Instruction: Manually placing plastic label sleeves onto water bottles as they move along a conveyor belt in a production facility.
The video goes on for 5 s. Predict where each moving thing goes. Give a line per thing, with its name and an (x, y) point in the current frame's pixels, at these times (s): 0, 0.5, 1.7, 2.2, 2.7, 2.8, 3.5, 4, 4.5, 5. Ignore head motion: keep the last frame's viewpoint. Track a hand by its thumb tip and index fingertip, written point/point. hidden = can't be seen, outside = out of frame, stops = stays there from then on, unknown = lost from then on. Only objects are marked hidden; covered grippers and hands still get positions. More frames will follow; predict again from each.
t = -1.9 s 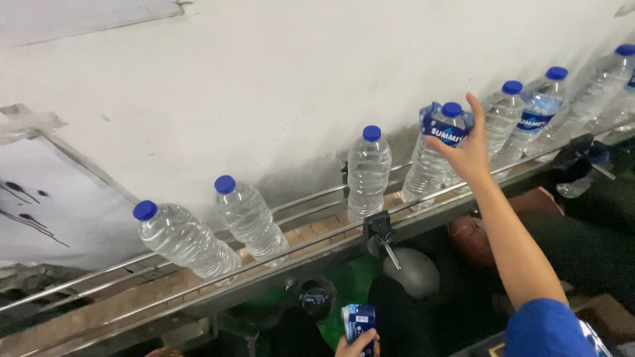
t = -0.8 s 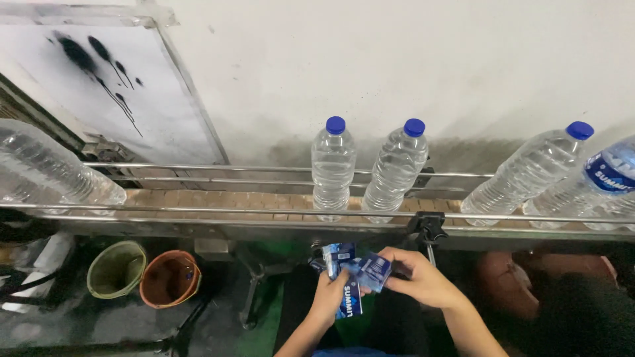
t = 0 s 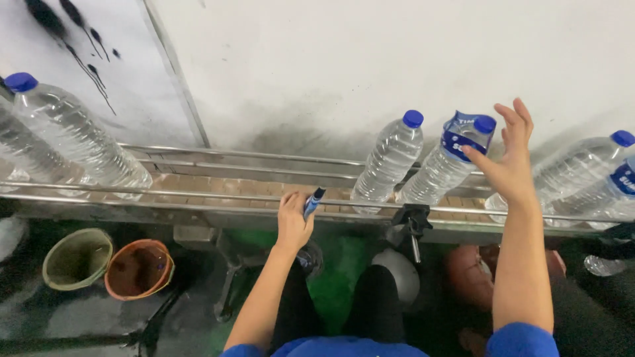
stack of blue label sleeves: (313, 203) (315, 207) (311, 211) (302, 209) (276, 242) (275, 244) (328, 246) (359, 225) (355, 234) (357, 232)
blue Summit label sleeve: (464, 137) (500, 161) hidden outside outside outside hidden hidden hidden hidden
blue Summit label sleeve: hidden hidden hidden hidden hidden hidden (376, 239) (460, 116) (491, 133) (489, 160)
left hand: (312, 208)/(313, 200) (313, 209)/(315, 201) (313, 213)/(311, 206) (310, 208)/(314, 203) (285, 238)/(289, 233) (286, 240)/(289, 237) (341, 242)/(342, 251) (357, 230)/(353, 216) (351, 235)/(351, 224) (350, 239)/(350, 227)
right hand: (469, 147)/(493, 112) (477, 169)/(519, 149) unknown

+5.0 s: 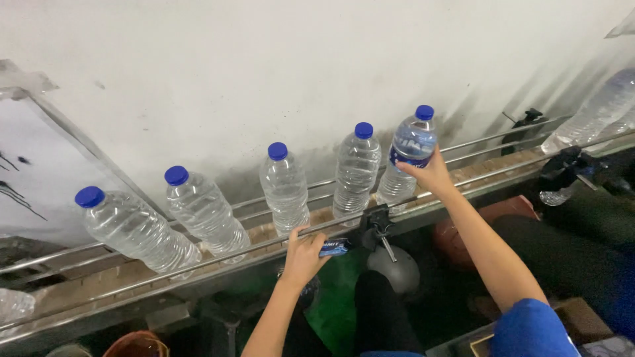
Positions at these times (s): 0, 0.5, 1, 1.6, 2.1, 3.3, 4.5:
stack of blue label sleeves: (333, 248) (327, 256) (330, 260) (309, 243) (301, 244) (317, 241) (317, 248)
blue Summit label sleeve: (412, 149) (459, 139) (459, 139) (459, 139) (459, 139) (459, 139) hidden
blue Summit label sleeve: hidden hidden (362, 254) (408, 133) (437, 140) (502, 125) (502, 125)
blue Summit label sleeve: hidden hidden hidden hidden hidden (407, 123) (572, 113)
left hand: (329, 257)/(325, 246) (344, 254)/(343, 254) (343, 253)/(346, 261) (322, 243)/(311, 242) (315, 252)/(318, 244) (329, 241)/(319, 237) (325, 246)/(320, 248)
right hand: (396, 172)/(421, 138) (436, 163)/(481, 129) (380, 257)/(380, 249) (396, 147)/(417, 104) (414, 162)/(461, 116) (399, 138)/(420, 95) (476, 115)/(517, 97)

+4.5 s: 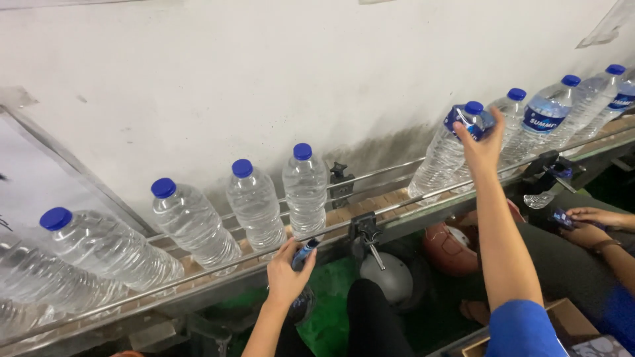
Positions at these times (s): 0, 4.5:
stack of blue label sleeves: (305, 253) (324, 292)
left hand: (313, 251)/(307, 253) (331, 291)/(328, 294)
right hand: (455, 119)/(493, 102) (341, 302)/(338, 284)

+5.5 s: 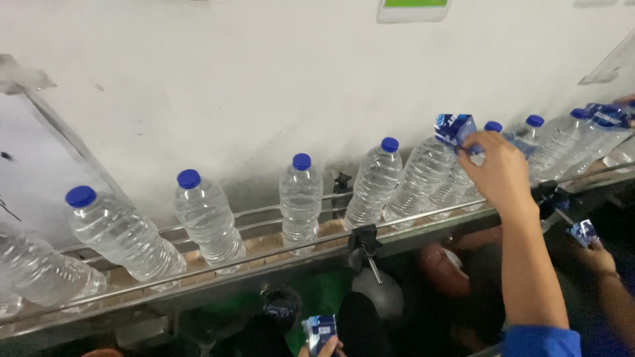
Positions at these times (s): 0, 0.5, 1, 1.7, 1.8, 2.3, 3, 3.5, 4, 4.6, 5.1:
stack of blue label sleeves: (321, 334) (319, 328) (317, 322) (325, 335) (323, 336) (319, 331) (310, 323) (309, 342) (296, 342) (310, 343) (317, 324)
blue Summit label sleeve: (454, 131) (486, 138) (528, 125) (528, 125) (528, 125) (528, 125) hidden hidden hidden hidden hidden
blue Summit label sleeve: hidden hidden hidden (426, 145) (422, 146) (453, 160) (582, 134) stops
blue Summit label sleeve: hidden hidden hidden hidden hidden hidden hidden (432, 132) (463, 141) (474, 161) (572, 138)
right hand: (463, 153)/(464, 146) (467, 148)/(481, 126) (352, 304)/(343, 264) (427, 139)/(428, 131) (415, 151)/(429, 113) (436, 167)/(483, 143) (324, 309)/(325, 293) (417, 140)/(422, 134) (440, 147)/(487, 118) (448, 174)/(499, 146) (333, 312)/(338, 296)

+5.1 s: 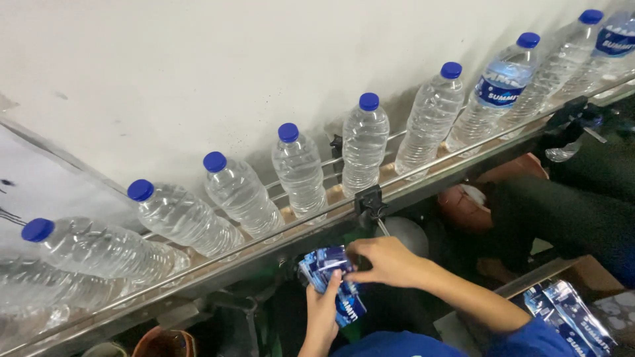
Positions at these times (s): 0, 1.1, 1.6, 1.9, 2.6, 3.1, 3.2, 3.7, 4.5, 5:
blue Summit label sleeve: (333, 263) (448, 101) (551, 69) (551, 69) (551, 69) (551, 69) (551, 69) (551, 69) hidden hidden
blue Summit label sleeve: hidden hidden hidden hidden (427, 86) (460, 96) (470, 98) (522, 101) (522, 101) hidden
blue Summit label sleeve: hidden hidden hidden hidden hidden hidden hidden hidden (468, 68) (481, 65)
left hand: (337, 269)/(340, 262) (342, 298)/(343, 284) (344, 292)/(341, 287) (340, 270)/(340, 265) (349, 288)/(352, 281) (351, 290)/(350, 282) (351, 295)/(343, 286) (346, 279)/(334, 271) (354, 283)/(345, 272) (341, 270)/(355, 272)
right hand: (345, 279)/(349, 262) (430, 112)/(479, 74) (459, 121)/(521, 76) (346, 282)/(337, 244) (428, 83)/(455, 34) (444, 104)/(500, 60) (450, 105)/(509, 57) (383, 210)/(388, 181) (434, 105)/(462, 66) (381, 222)/(378, 212)

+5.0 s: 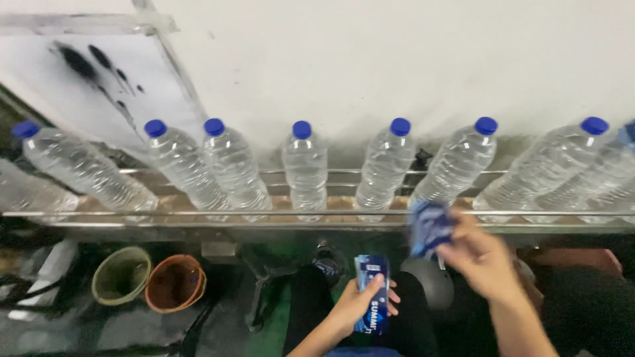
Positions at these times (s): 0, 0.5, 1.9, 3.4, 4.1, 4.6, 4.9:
stack of blue label sleeves: (372, 293) (365, 296) (383, 292) (377, 282) (353, 212) (360, 213) (362, 211)
blue Summit label sleeve: (431, 228) (511, 143) hidden hidden hidden hidden hidden
blue Summit label sleeve: hidden hidden (445, 158) outside stops
blue Summit label sleeve: hidden hidden hidden (392, 275) (529, 142) (579, 148) (595, 161)
left hand: (382, 277)/(393, 285) (375, 297)/(378, 287) (389, 301)/(390, 307) (389, 283)/(389, 282) (355, 214)/(341, 234) (359, 220)/(369, 219) (359, 224)/(369, 220)

